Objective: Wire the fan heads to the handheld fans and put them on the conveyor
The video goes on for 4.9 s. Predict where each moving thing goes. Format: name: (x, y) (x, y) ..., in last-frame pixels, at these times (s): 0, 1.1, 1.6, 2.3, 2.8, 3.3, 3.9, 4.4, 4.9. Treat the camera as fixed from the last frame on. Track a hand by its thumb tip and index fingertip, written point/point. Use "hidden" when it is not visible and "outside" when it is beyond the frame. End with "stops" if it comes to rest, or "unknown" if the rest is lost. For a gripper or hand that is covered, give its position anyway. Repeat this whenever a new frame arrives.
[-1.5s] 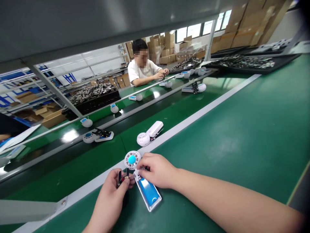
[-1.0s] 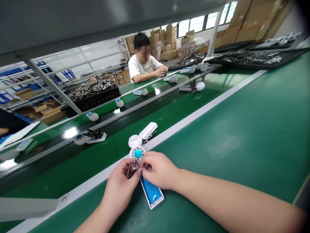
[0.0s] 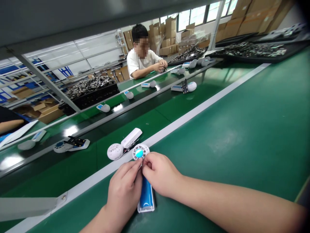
white and blue handheld fan: (144, 179) (109, 129) stops
white and blue handheld fan: (124, 144) (103, 158) (114, 172) (144, 178) (147, 182) (144, 183) (148, 181) stops
left hand: (139, 170)/(145, 161) (98, 160)/(92, 145) (104, 148)/(105, 147) (141, 192)/(134, 158) (135, 166)/(138, 161) (137, 164)/(138, 158) (139, 169)/(143, 164) (141, 168)/(145, 162) (142, 172)/(146, 162)
right hand: (146, 165)/(148, 171) (146, 160)/(143, 156) (145, 160)/(143, 161) (151, 168)/(142, 169) (151, 171)/(151, 174) (147, 172)/(149, 177) (146, 166)/(146, 170) (147, 168)/(147, 173) (149, 168)/(151, 173)

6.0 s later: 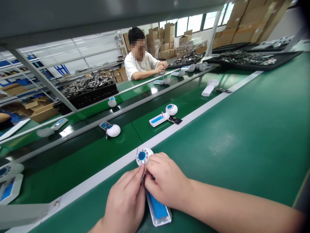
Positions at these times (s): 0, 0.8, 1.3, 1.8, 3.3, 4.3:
white and blue handheld fan: (153, 188) (104, 120) stops
white and blue handheld fan: (110, 129) (94, 136) (120, 171) (145, 202) (143, 194) (151, 191)
left hand: (141, 181)/(149, 167) (107, 136)/(95, 133) (119, 191)/(120, 168) (124, 191)/(132, 188) (136, 186)/(141, 181) (139, 190)/(147, 177)
right hand: (149, 173)/(150, 180) (149, 162)/(145, 159) (156, 148)/(153, 147) (154, 176)/(151, 182) (146, 183)/(145, 188) (149, 182)/(150, 188)

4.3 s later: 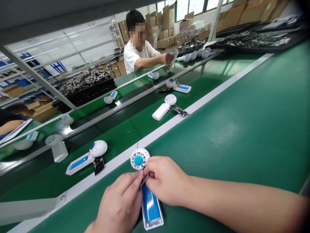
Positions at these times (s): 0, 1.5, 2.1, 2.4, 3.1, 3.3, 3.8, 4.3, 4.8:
white and blue handheld fan: (148, 190) (77, 127) stops
white and blue handheld fan: (87, 157) (151, 182) (150, 182) (148, 188) (149, 177) (149, 179) (148, 179) (129, 165) hidden
white and blue handheld fan: (165, 107) (165, 107) (165, 107) (165, 107) (165, 107) (165, 107) (165, 107) (165, 107) (79, 160)
left hand: (139, 185)/(147, 173) (144, 149)/(137, 159) (131, 182)/(130, 174) (129, 182)/(126, 185) (141, 170)/(144, 163) (141, 172)/(146, 164) (140, 173)/(145, 163) (114, 154)/(114, 146) (92, 164)/(86, 154)
right hand: (149, 177)/(151, 183) (147, 164)/(152, 166) (152, 168)/(144, 171) (148, 172)/(143, 172) (149, 166)/(150, 171) (150, 166)/(150, 171) (148, 165)/(148, 172) (146, 162)/(142, 159) (148, 164)/(142, 160)

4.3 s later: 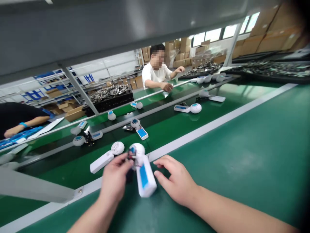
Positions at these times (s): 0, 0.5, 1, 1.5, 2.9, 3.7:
white and blue handheld fan: (107, 157) (103, 157) (147, 184) (152, 190) (155, 195) (152, 194)
left hand: (130, 158)/(130, 151) (109, 164)/(105, 154) (147, 167)/(150, 177) (143, 185)/(142, 173) (149, 187)/(153, 176) (149, 188)/(154, 179)
right hand: (158, 171)/(154, 167) (159, 173)/(154, 169) (161, 168)/(156, 167) (150, 187)/(146, 185) (154, 183)/(153, 189) (155, 184)/(153, 189)

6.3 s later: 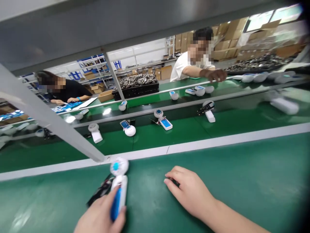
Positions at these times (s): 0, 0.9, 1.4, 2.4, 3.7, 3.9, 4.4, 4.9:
white and blue handheld fan: hidden (177, 179) (180, 178) (189, 180) (124, 128) stops
white and blue handheld fan: (128, 127) (128, 127) (128, 127) (128, 127) (71, 169) (64, 174) (168, 190) (165, 185)
right hand: (169, 178)/(165, 179) (173, 169)/(169, 172) (173, 168)/(169, 170) (175, 173)/(175, 179) (170, 169)/(167, 166) (170, 170)/(167, 169) (170, 180)/(167, 183) (166, 178)/(160, 178)

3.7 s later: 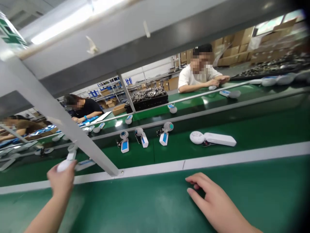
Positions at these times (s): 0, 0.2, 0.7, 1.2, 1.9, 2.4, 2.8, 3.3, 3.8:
white and blue handheld fan: (92, 181) (86, 185) (190, 212) (186, 207) (184, 207) (187, 208) (192, 213) (194, 209) (199, 216)
right hand: (190, 187)/(185, 183) (189, 188)/(185, 187) (191, 201)/(188, 204) (186, 198)/(179, 197) (185, 203)/(185, 208) (182, 202)/(181, 205) (183, 200)/(183, 207) (185, 203)/(185, 209) (187, 204)/(190, 212)

